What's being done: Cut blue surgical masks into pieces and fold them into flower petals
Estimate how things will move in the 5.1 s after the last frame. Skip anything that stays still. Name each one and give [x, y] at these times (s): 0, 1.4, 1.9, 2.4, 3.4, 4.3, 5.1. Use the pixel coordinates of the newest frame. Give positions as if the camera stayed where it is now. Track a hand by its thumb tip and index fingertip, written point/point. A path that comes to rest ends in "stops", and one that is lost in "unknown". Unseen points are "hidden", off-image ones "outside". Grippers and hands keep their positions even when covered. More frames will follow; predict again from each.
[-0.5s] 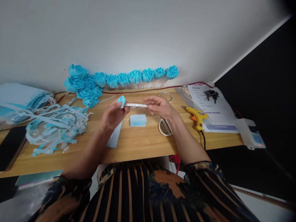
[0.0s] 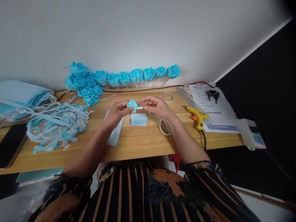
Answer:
folded blue mask petal: [132, 105] [124, 100] [126, 101] [128, 103] [134, 108] [134, 108] [124, 101]
left hand: [135, 109]/[132, 112] [125, 101]/[124, 105] [127, 102]/[126, 107] [131, 106]/[129, 109] [137, 112]/[130, 115] [138, 112]/[130, 116] [127, 104]/[126, 107]
right hand: [142, 108]/[139, 102] [145, 107]/[141, 102] [145, 108]/[141, 104] [143, 108]/[141, 107] [142, 110]/[141, 109] [141, 111]/[140, 110] [147, 107]/[145, 108]

